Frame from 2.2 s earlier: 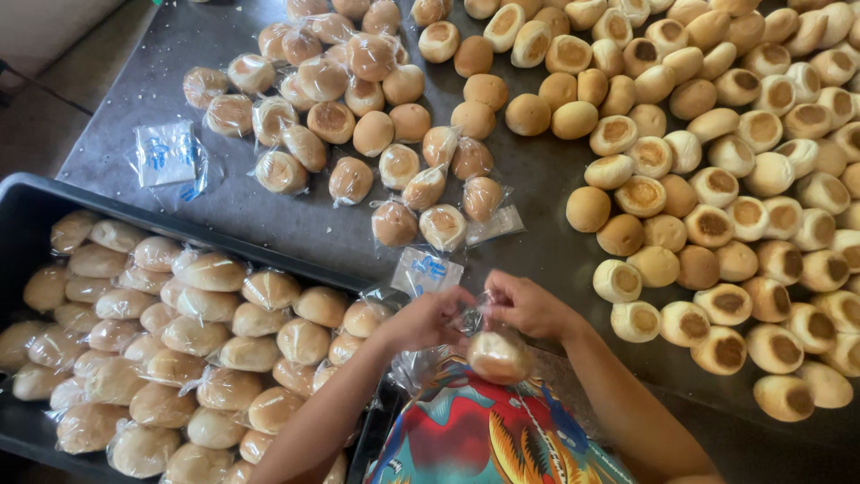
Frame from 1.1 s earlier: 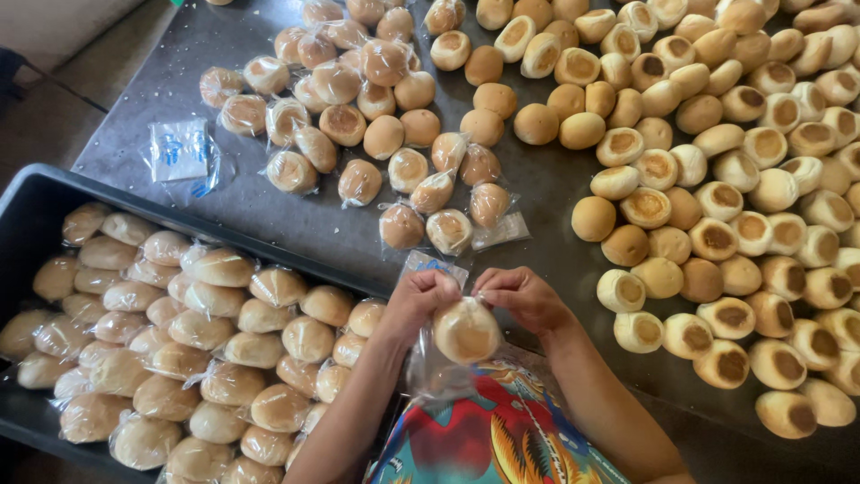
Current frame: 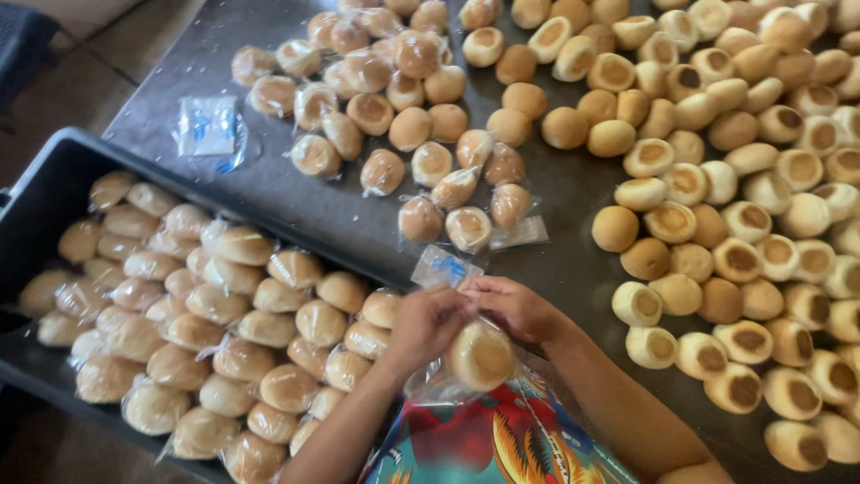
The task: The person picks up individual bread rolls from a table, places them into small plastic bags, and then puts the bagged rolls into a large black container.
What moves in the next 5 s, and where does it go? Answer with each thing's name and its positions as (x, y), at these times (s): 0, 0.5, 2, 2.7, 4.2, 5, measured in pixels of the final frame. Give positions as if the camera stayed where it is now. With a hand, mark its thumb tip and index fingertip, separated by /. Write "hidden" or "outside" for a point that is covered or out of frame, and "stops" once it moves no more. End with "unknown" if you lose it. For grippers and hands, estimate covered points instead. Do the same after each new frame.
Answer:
bread roll in clear bag: (481, 355) (364, 186) (291, 197) stops
bread roll: (410, 128) (410, 128) (410, 128) (410, 128) (478, 262) (534, 332)
bunch of clear plastic bags: (437, 383) (414, 359) (443, 338) (347, 247) (414, 268) (443, 338)
left hand: (473, 311)/(468, 304) (381, 291)/(386, 279) (462, 290)/(441, 294) (335, 278)/(323, 243) (499, 286)/(512, 244) (494, 320)/(486, 315)
right hand: (476, 297)/(466, 302) (418, 306)/(388, 280) (462, 284)/(451, 274) (407, 180)/(406, 156) (518, 245)/(506, 249) (517, 286)/(507, 272)

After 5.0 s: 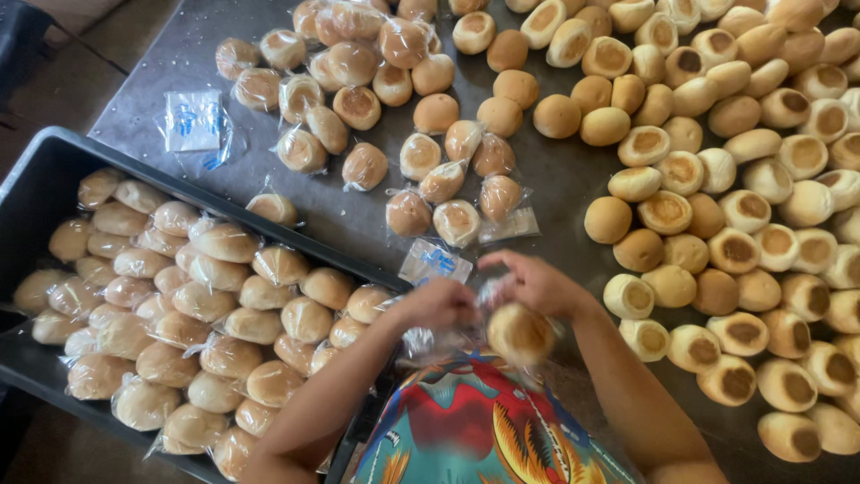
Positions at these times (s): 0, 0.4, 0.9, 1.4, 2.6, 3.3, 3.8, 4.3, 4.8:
bread roll: (519, 333) (482, 315) (487, 331) (460, 339) (387, 214) (291, 179) stops
bunch of clear plastic bags: (427, 342) (448, 347) (452, 359) (418, 360) (393, 352) (412, 343) (426, 322) (409, 240) (324, 228)
left hand: (478, 322)/(471, 317) (475, 294)/(475, 303) (461, 285)/(464, 295) (464, 303)/(477, 260) (396, 289)/(402, 277) (440, 288)/(440, 280) (448, 276)/(435, 271) (391, 258)/(403, 242) (313, 265)/(300, 235)
right hand: (499, 288)/(489, 273) (506, 291)/(500, 289) (505, 287)/(497, 292) (464, 288)/(466, 283) (416, 261)/(406, 241) (497, 254)/(505, 256) (454, 287)/(443, 271) (422, 206)/(410, 192) (363, 119)/(366, 93)

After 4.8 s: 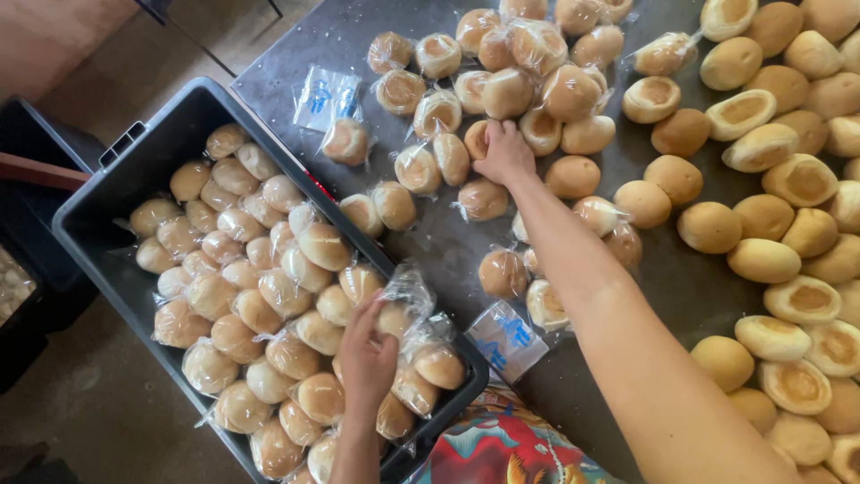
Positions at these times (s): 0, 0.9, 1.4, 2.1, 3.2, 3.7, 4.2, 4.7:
bread roll: (482, 140) (565, 379) (558, 373) (549, 366) (525, 448) (529, 462) (533, 477) (439, 266)
left hand: (387, 335)/(384, 299) (531, 390)/(555, 344) (550, 406)/(566, 361) (537, 395)/(531, 385) (540, 426)/(558, 411) (554, 419)/(559, 407) (541, 466)/(542, 453) (463, 408)/(467, 392)
right hand: (478, 166)/(491, 142) (597, 360)/(585, 360) (557, 391)/(569, 364) (578, 390)/(572, 380) (551, 442)/(547, 437) (563, 411)/(559, 394) (549, 428)/(530, 419) (461, 461)/(449, 415)

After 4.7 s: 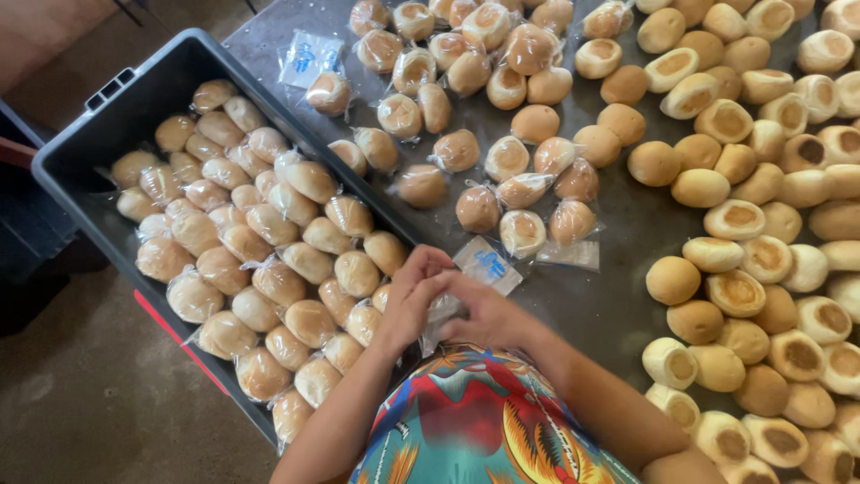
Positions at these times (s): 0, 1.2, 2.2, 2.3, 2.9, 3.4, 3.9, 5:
bread roll: (507, 87) (507, 87) (487, 105) (489, 132) (547, 271) (546, 323) (575, 263) (495, 334)
clear plastic bag: (441, 316) (493, 291) (451, 223) (450, 220) (541, 252) (538, 297) (557, 293) (508, 331)
left hand: (445, 276)/(449, 267) (506, 288)/(493, 284) (428, 234)/(437, 201) (433, 238)/(438, 197) (527, 277)/(543, 235) (523, 303)/(511, 280) (549, 293)/(558, 303) (519, 306)/(537, 268)
right hand: (443, 329)/(432, 294) (504, 297)/(496, 279) (474, 105)/(499, 97) (500, 127)/(499, 128) (548, 256)/(555, 253) (550, 305)/(569, 311) (579, 299)/(564, 298) (531, 288)/(532, 289)

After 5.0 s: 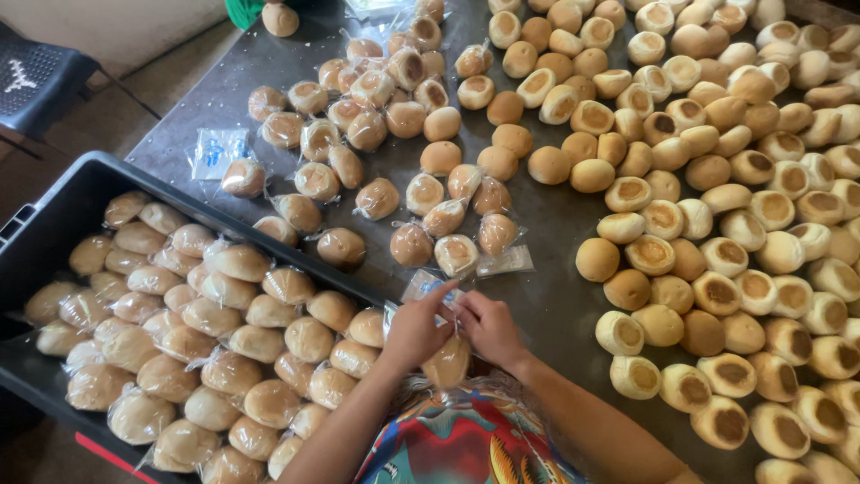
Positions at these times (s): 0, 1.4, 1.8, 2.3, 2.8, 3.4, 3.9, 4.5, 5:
bread roll: (446, 360) (361, 226) stops
bread roll: (439, 157) (439, 157) (439, 157) (439, 157) (439, 157) (434, 156) (498, 208) (481, 301) (466, 291)
clear plastic bag: hidden (438, 359) (458, 314) (469, 317) (422, 280) (366, 259) (399, 272) (479, 292) (468, 288)
left hand: (450, 326)/(454, 285) (414, 311)/(406, 297) (431, 312)/(443, 311) (435, 308)/(422, 324) (402, 284)/(395, 288) (348, 284)/(342, 253) (379, 289)/(382, 257) (469, 318)/(473, 273) (458, 308)/(458, 264)
right hand: (456, 305)/(457, 306) (433, 331)/(433, 330) (483, 319)/(487, 312) (491, 301)/(497, 275) (445, 299)/(442, 283) (435, 173)/(434, 140) (536, 183)/(492, 191) (487, 281)/(484, 284) (475, 313)/(484, 293)

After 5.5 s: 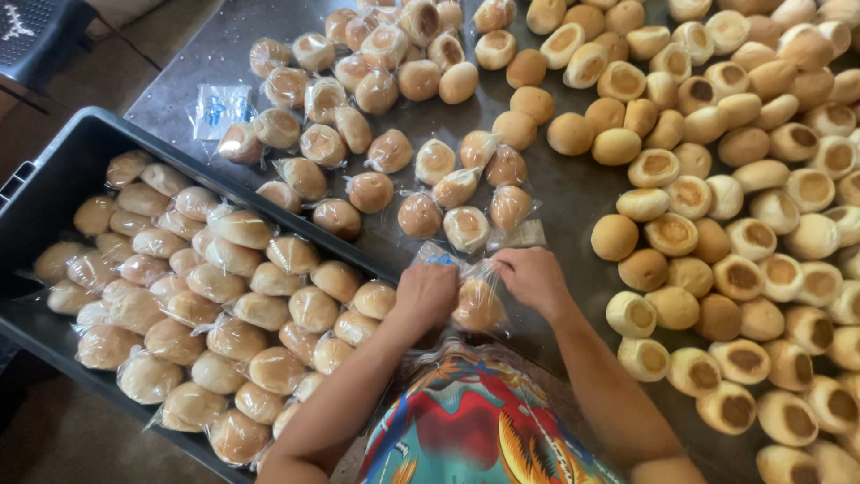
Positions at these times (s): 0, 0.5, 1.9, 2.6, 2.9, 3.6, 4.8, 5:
bread roll: (477, 305) (482, 318) (484, 337) (340, 156) (357, 164) stops
blue-printed plastic bag packet: (435, 257) (435, 257) (435, 257) (435, 269) (438, 264) (441, 262) (474, 268) (475, 271)
folded stack of clear bags: (519, 235) (519, 235) (519, 235) (519, 235) (519, 235) (531, 238) (470, 232) (472, 237)
clear plastic bag: (478, 289) (482, 306) hidden hidden hidden hidden hidden hidden
left hand: (467, 292)/(460, 286) (465, 283)/(465, 296) (482, 315)/(476, 299) (421, 288)/(405, 259) (470, 303)/(484, 268) (513, 257)/(512, 250) (450, 265)/(441, 266) (449, 268)/(437, 270)
right hand: (492, 267)/(490, 257) (511, 279)/(502, 281) (465, 289)/(468, 292) (456, 260)/(450, 248) (492, 353)/(488, 345) (539, 302)/(530, 296) (546, 261)/(533, 261) (527, 266)/(508, 265)

